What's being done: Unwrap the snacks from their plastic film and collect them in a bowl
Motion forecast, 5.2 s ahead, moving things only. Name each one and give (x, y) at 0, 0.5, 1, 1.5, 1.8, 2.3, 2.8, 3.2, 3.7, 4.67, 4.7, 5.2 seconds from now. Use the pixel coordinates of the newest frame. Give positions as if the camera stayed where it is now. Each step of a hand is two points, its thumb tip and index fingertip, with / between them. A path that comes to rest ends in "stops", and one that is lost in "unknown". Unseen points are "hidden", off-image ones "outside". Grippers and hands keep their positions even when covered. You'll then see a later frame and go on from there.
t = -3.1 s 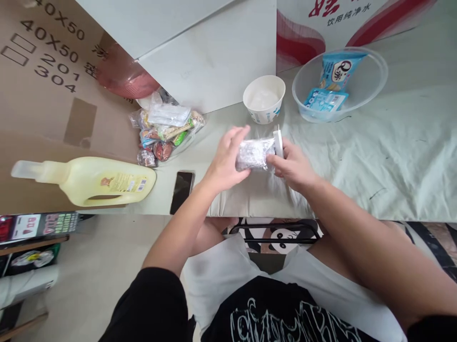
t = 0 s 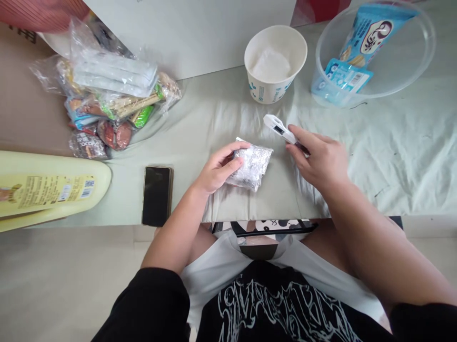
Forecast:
white utility knife: (287, 136) (304, 122) stops
clear plastic film: (251, 165) (250, 159) (254, 168) (254, 165) (236, 151) (247, 152) (243, 163) (236, 156) (231, 151) (239, 138) (239, 137) (248, 136)
pair of snack packets, white and blue: (250, 165) (248, 160) (242, 162) (244, 162) (246, 151) (242, 152) (250, 163) (245, 157) (245, 152) (252, 140) (251, 138) (256, 136)
left hand: (244, 159)/(251, 149) (238, 157)/(245, 144) (234, 160)/(222, 153) (231, 152)/(230, 155) (189, 142)/(182, 143) (211, 144)/(204, 144) (212, 157)/(207, 155) (198, 154)/(191, 154) (183, 148)/(173, 145) (187, 136)/(189, 140) (186, 136)/(188, 140) (185, 133)/(183, 141)
right hand: (288, 144)/(289, 131) (259, 173)/(256, 162) (286, 164)/(276, 171) (275, 159)/(270, 163) (293, 148)/(282, 146) (283, 151)/(277, 144) (276, 157)/(269, 156) (280, 151)/(271, 152) (284, 147)/(278, 146) (296, 142)/(285, 139) (298, 141)/(287, 138) (311, 135)/(310, 131)

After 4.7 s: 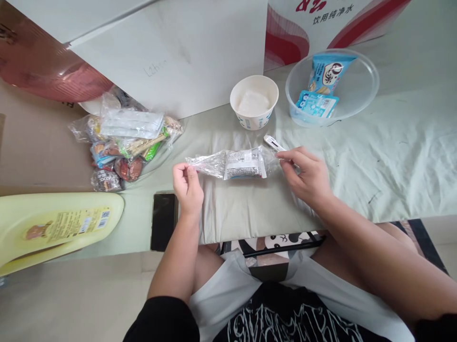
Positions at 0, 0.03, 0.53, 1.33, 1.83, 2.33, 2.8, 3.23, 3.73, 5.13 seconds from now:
clear plastic film: (233, 163) (233, 162) (241, 160) (240, 170) (250, 174) (257, 182) (263, 184) (246, 178) (239, 181) (238, 182)
pair of snack packets, white and blue: (244, 163) (243, 162) (247, 160) (245, 169) (255, 173) (266, 180) (267, 173) (249, 178) (241, 185) (243, 182)
left hand: (189, 166)/(192, 168) (189, 167)/(191, 169) (187, 166)/(186, 170) (186, 163)/(188, 169) (202, 164)/(203, 172) (222, 182)/(215, 177) (259, 215)/(266, 208) (215, 175)/(218, 194) (181, 165)/(191, 182) (202, 161)/(208, 177)
right hand: (283, 161)/(273, 160) (284, 160)/(274, 159) (295, 154)/(293, 151) (296, 158)/(289, 161) (299, 150)/(297, 151) (304, 159)/(297, 154) (300, 162)/(285, 154) (281, 162)/(282, 164) (281, 157)/(285, 164) (256, 208)/(265, 214)

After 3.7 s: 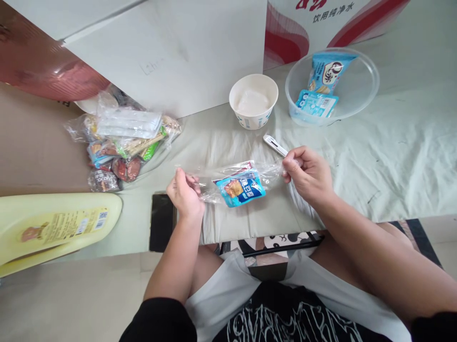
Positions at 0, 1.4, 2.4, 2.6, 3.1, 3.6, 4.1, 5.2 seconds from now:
pair of snack packets, white and blue: (240, 185) (242, 182) (244, 178) (242, 175) (244, 175) (249, 175) (247, 174) (243, 179)
left hand: (179, 165)/(190, 183) (201, 161)/(207, 177) (221, 186)/(229, 203) (226, 180)/(232, 201) (238, 183)/(232, 199) (245, 188)/(235, 203) (234, 182)/(234, 196) (220, 187)/(224, 181)
right hand: (281, 157)/(284, 164) (255, 208)/(264, 215) (249, 198)/(244, 179) (254, 193)/(247, 180) (259, 187)/(258, 182) (260, 177)/(264, 176) (258, 188)/(253, 172) (249, 194)/(244, 180)

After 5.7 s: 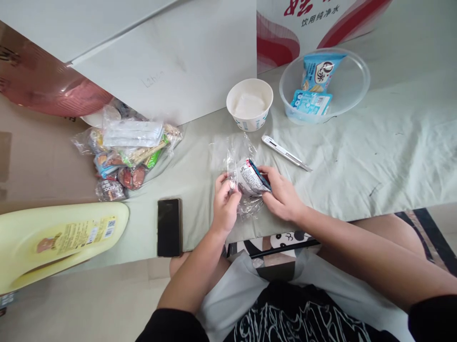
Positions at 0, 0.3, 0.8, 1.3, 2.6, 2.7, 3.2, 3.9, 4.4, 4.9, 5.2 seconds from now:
clear plastic film: (236, 173) (233, 166) (231, 174) (245, 183) (235, 182) (236, 184) (244, 192) (250, 184) (245, 182) (241, 181) (247, 175)
pair of snack packets, white and blue: (253, 178) (252, 184) (263, 159) (324, 97) stops
left hand: (239, 191)/(236, 197) (243, 190)/(239, 195) (207, 180)/(206, 184) (217, 182)/(211, 187) (194, 170)/(190, 173) (188, 169)/(184, 173) (208, 170)/(207, 174) (220, 176)/(210, 164) (185, 166)/(190, 175) (172, 167)/(180, 180) (196, 163)/(204, 167)
right hand: (263, 193)/(252, 171) (249, 200)/(248, 171) (273, 170)/(261, 160) (336, 117)/(335, 107) (264, 179)/(267, 180) (265, 178)/(267, 176) (262, 193)/(256, 154) (275, 163)/(278, 143) (283, 150)/(289, 143) (278, 156)/(286, 144) (286, 149)/(294, 140)

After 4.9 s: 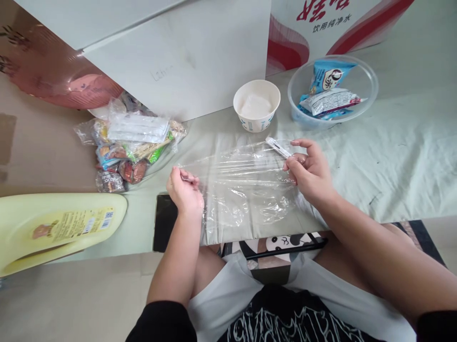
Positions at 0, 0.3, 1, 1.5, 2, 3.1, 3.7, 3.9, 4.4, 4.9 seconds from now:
clear plastic film: (243, 181) (249, 175) (248, 177) (249, 171) (242, 167) (249, 167) (244, 172) (245, 171) (262, 165) (252, 179)
left hand: (175, 162)/(182, 176) (199, 159)/(207, 164) (212, 168)/(209, 174) (211, 170)/(209, 167) (199, 172)/(205, 181) (199, 165)/(205, 166) (186, 164)/(202, 176) (188, 165)/(202, 175) (212, 173)/(214, 182) (205, 170)/(208, 176)
right hand: (282, 157)/(290, 147) (291, 151)/(299, 143) (287, 159)/(301, 151) (291, 154)/(287, 149) (293, 158)/(287, 156) (287, 163)/(295, 135) (294, 155)/(292, 153) (296, 155)/(293, 152) (312, 152)/(314, 158) (302, 152)/(306, 151)

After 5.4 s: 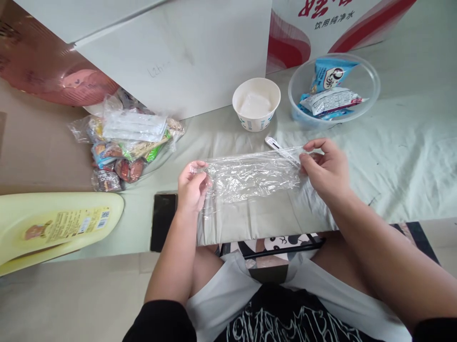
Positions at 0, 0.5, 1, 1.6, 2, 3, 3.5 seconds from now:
clear plastic film: (251, 177) (255, 184) (245, 185) (240, 209) (238, 198) (255, 172) (249, 176)
left hand: (209, 174)/(204, 166) (227, 186)/(226, 176) (215, 181)/(211, 170) (237, 202)/(241, 191) (217, 176)/(206, 175) (243, 183)/(239, 170) (239, 184)/(239, 169)
right hand: (300, 156)/(302, 150) (294, 164)/(287, 163) (276, 178)/(271, 168) (255, 201)/(241, 180) (262, 192)/(265, 193) (264, 176)/(269, 154) (259, 188)/(254, 171)

